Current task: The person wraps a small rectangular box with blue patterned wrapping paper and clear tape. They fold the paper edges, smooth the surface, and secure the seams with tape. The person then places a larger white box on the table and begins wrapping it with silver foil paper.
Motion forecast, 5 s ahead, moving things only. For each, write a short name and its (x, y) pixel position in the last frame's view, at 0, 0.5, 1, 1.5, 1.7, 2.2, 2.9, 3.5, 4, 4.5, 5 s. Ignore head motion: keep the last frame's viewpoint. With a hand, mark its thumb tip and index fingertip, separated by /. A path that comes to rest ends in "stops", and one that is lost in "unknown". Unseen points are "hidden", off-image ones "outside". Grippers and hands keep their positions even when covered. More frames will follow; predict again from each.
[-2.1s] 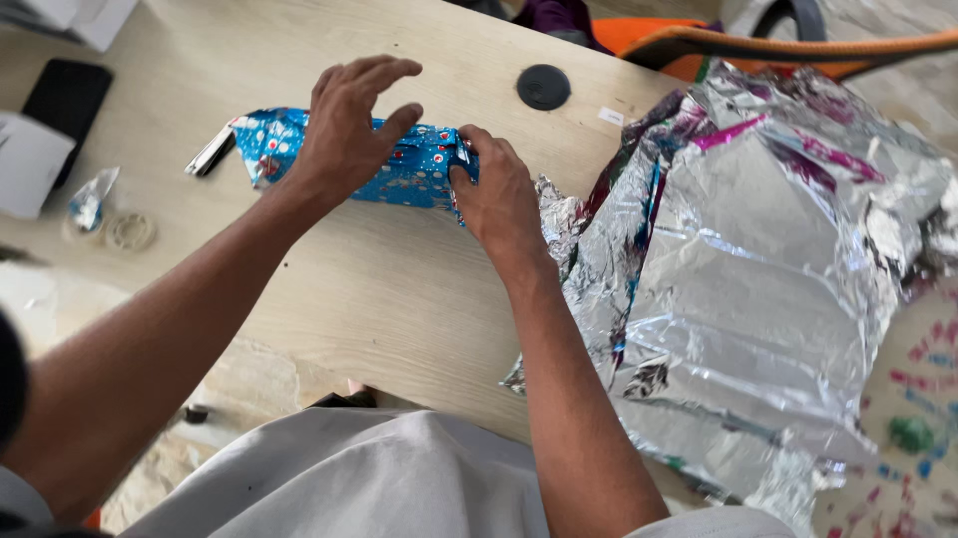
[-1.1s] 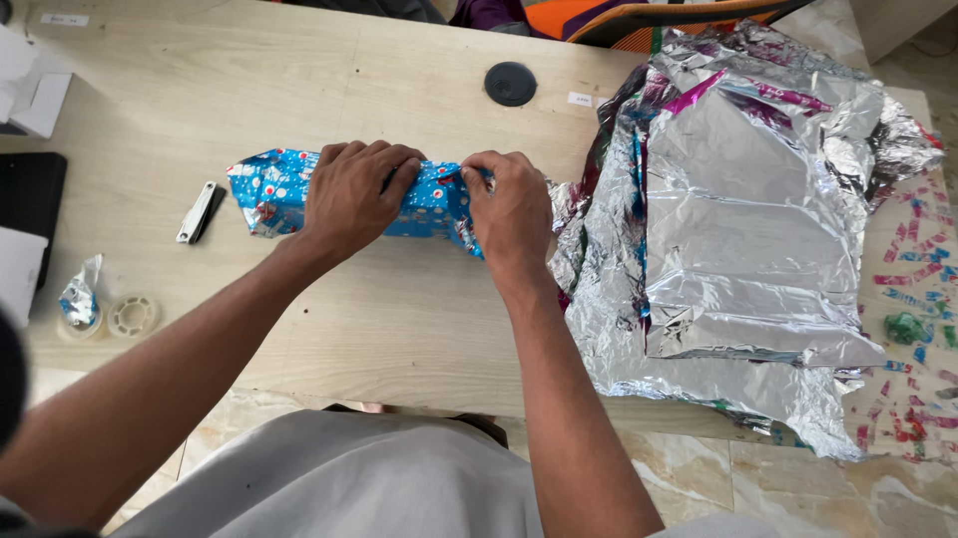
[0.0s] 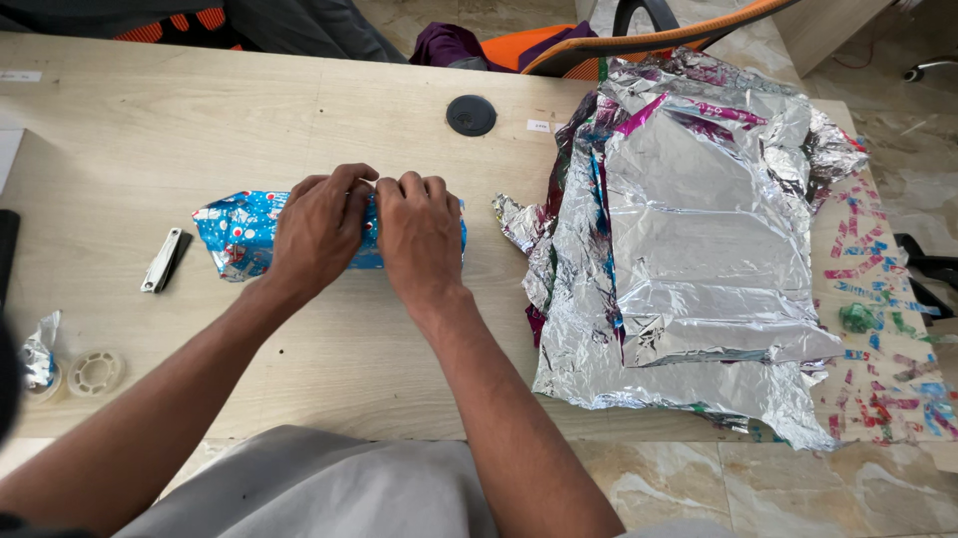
box wrapped in blue patterned paper: (331, 232) (328, 228) (338, 227) (331, 223) (333, 219) (322, 265) (319, 238) stops
left hand: (362, 189)/(366, 175) (343, 210)/(340, 196) (346, 202)/(352, 185) (381, 257)/(376, 183) (377, 244)/(373, 180) (368, 230)/(366, 205) (372, 256)/(367, 192) (377, 264)/(372, 199) (378, 266)/(371, 200) (377, 262)/(369, 196) (373, 265)/(374, 224)
right hand: (382, 206)/(382, 193) (397, 215)/(405, 207) (402, 228)/(415, 194) (405, 234)/(416, 196) (412, 244)/(419, 199) (405, 228)/(407, 208) (394, 225)/(407, 223) (392, 225)/(407, 222) (388, 229)/(406, 236) (379, 241)/(396, 226) (394, 219)/(406, 221)

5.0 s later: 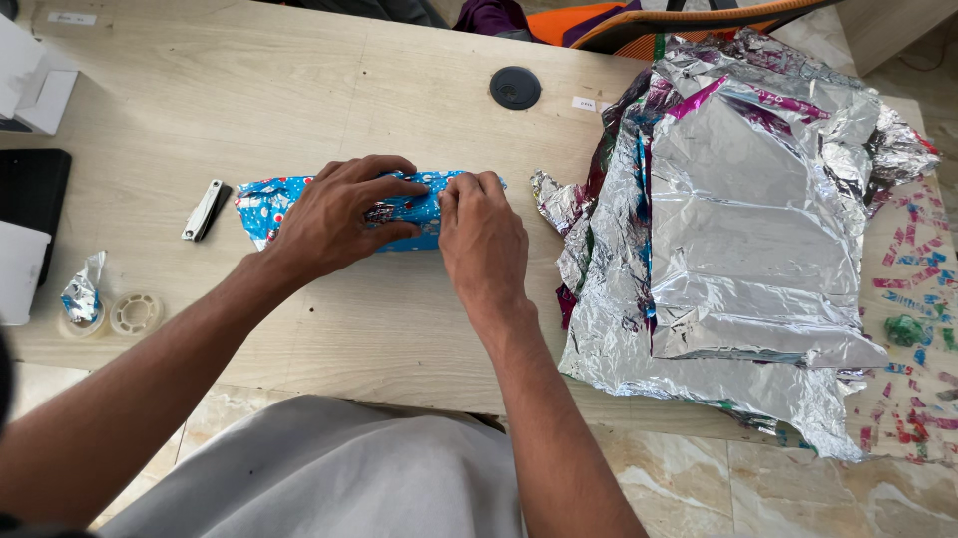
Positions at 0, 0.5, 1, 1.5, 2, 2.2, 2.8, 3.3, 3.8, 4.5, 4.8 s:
box wrapped in blue patterned paper: (367, 211) (368, 210) (370, 214) (373, 208) (333, 186) stops
strip of clear tape with blue print: hidden (457, 180) (482, 170) (560, 159) (498, 169) (503, 194) (476, 235) (525, 281) (572, 324) (727, 326) (743, 310)
left hand: (414, 239)/(418, 197) (415, 239)/(422, 201) (416, 239)/(423, 200) (413, 207)/(415, 159) (483, 126)/(500, 188) (499, 166)/(505, 190) (459, 236)/(463, 219) (463, 286)/(464, 260) (566, 319)/(570, 285) (724, 334)/(710, 325) (730, 315)/(720, 308)
right hand: (441, 193)/(451, 196) (472, 158)/(473, 167) (500, 154)/(507, 164) (581, 151)/(570, 157) (511, 155)/(514, 141) (530, 192)/(526, 154) (498, 223)/(500, 210) (454, 296)/(468, 295) (566, 344)/(569, 339) (752, 321)/(738, 315) (773, 302)/(760, 296)

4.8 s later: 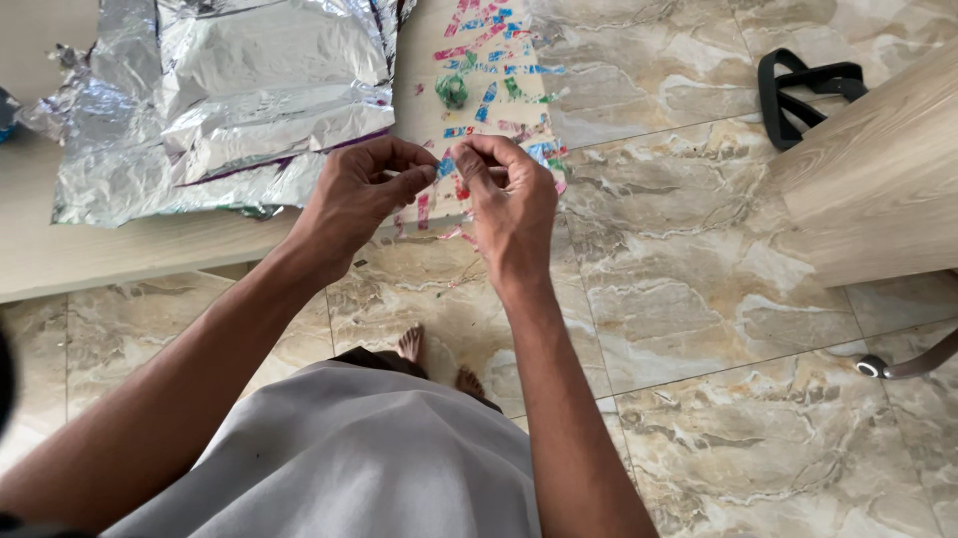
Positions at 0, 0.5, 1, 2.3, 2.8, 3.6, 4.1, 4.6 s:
strip of clear tape with blue print: (446, 164) (438, 114) (422, 92) (397, 212) (385, 235) (378, 240) (399, 213) (399, 213)
left hand: (434, 172)/(436, 168) (427, 131)/(429, 122) (411, 114)/(409, 118) (388, 232)/(376, 240) (374, 257)/(367, 254) (362, 256)/(359, 255) (368, 217)/(376, 226) (132, 182)/(181, 198)
right hand: (457, 146)/(458, 146) (455, 92)/(459, 98) (443, 66)/(452, 72) (405, 198)/(416, 194) (410, 207)/(431, 162) (400, 223)/(417, 165) (451, 182)/(446, 134) (197, 91)/(249, 119)

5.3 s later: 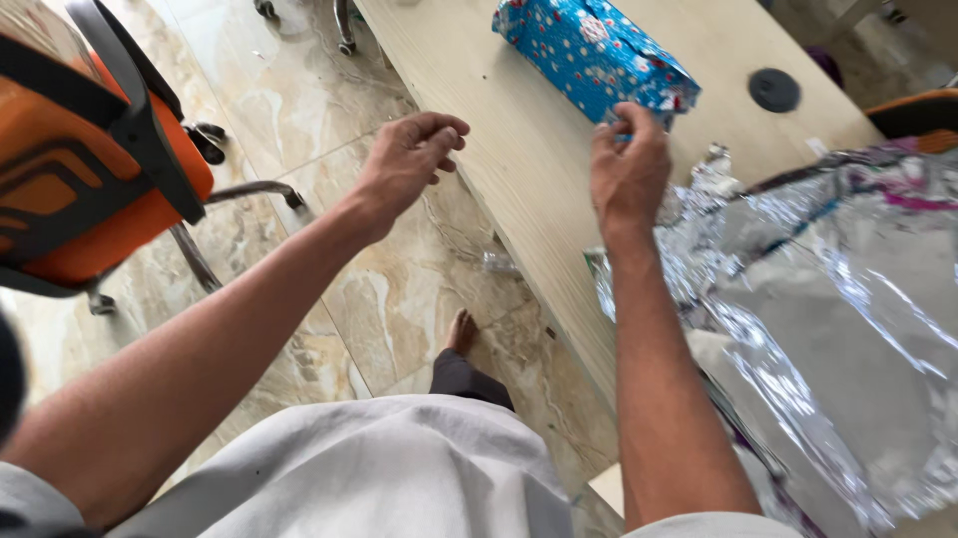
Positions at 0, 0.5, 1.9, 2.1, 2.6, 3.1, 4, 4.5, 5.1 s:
box wrapped in blue patterned paper: (596, 57) (512, 32) (533, 64) (534, 68) (536, 63) (542, 67) stops
left hand: (453, 135)/(466, 135) (477, 16)/(491, 10) (496, 63)/(535, 9) (503, 65)/(535, 14) (509, 72)/(539, 36) (508, 84)/(552, 45) (509, 96)/(556, 44) (503, 94)/(555, 31) (507, 75)/(530, 41)
right hand: (606, 125)/(617, 109) (546, 68)/(577, 38) (540, 103)/(611, 45) (543, 106)/(610, 48) (545, 92)/(579, 68) (554, 92)/(586, 59) (546, 84)/(552, 80) stops

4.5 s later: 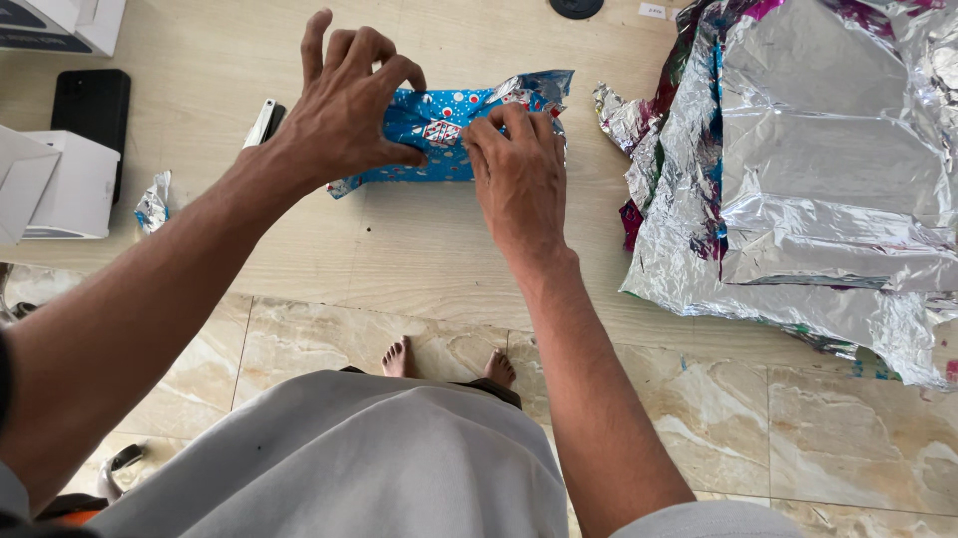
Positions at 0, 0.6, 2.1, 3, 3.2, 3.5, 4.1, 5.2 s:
box wrapped in blue patterned paper: (442, 134) (441, 133) (426, 132) (419, 197) (422, 197) (415, 173) stops
left hand: (419, 175)/(420, 87) (415, 160)/(412, 117) (425, 183)/(442, 92) (423, 192)/(428, 151) (421, 203)/(433, 146) (406, 196)/(423, 120) (422, 217)/(439, 125) (417, 219)/(436, 130)
right hand: (467, 145)/(469, 140) (467, 148)/(470, 139) (451, 181)/(457, 136) (463, 152)/(464, 138) (458, 142)/(458, 128) (454, 142)/(457, 135) (441, 156)/(441, 145) (442, 163)/(449, 153)

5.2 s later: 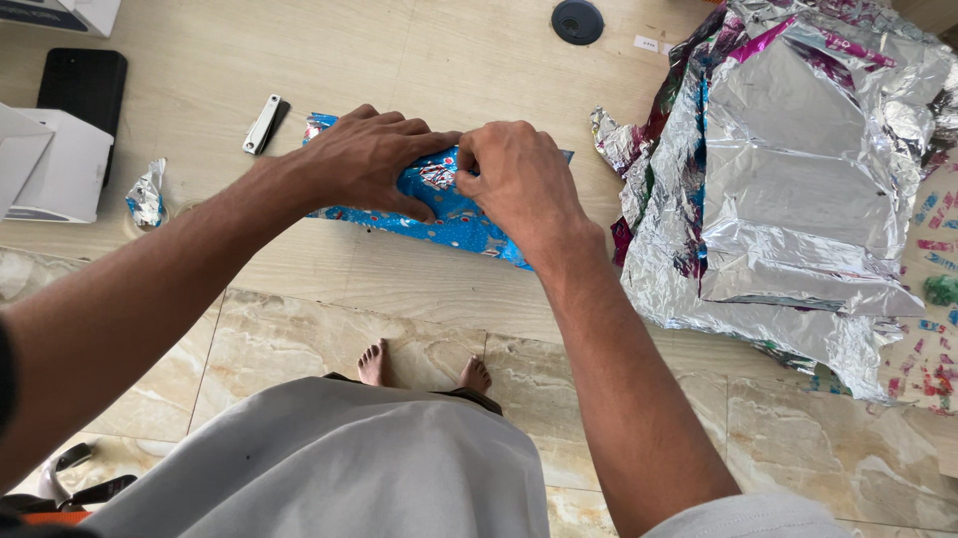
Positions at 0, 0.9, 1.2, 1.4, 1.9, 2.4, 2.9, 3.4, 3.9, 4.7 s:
box wrapped in blue patterned paper: (434, 191) (432, 175) (440, 171) (444, 167) (450, 159) (447, 160) (446, 160) (447, 156) stops
left hand: (427, 232)/(450, 146) (445, 220)/(443, 144) (442, 218)/(454, 148) (442, 213)/(456, 153) (446, 193)/(450, 144) (447, 187)/(443, 147) (448, 189)/(444, 144) (449, 186)/(441, 145) (449, 184)/(448, 146) (449, 178)/(448, 140)
right hand: (460, 180)/(465, 170) (468, 225)/(478, 149) (472, 216)/(486, 140) (476, 212)/(488, 152) (484, 199)/(483, 173) (467, 138)/(485, 131) (464, 139)/(477, 132) (464, 138)/(486, 127) (464, 137)/(483, 129) (469, 133)/(492, 125)

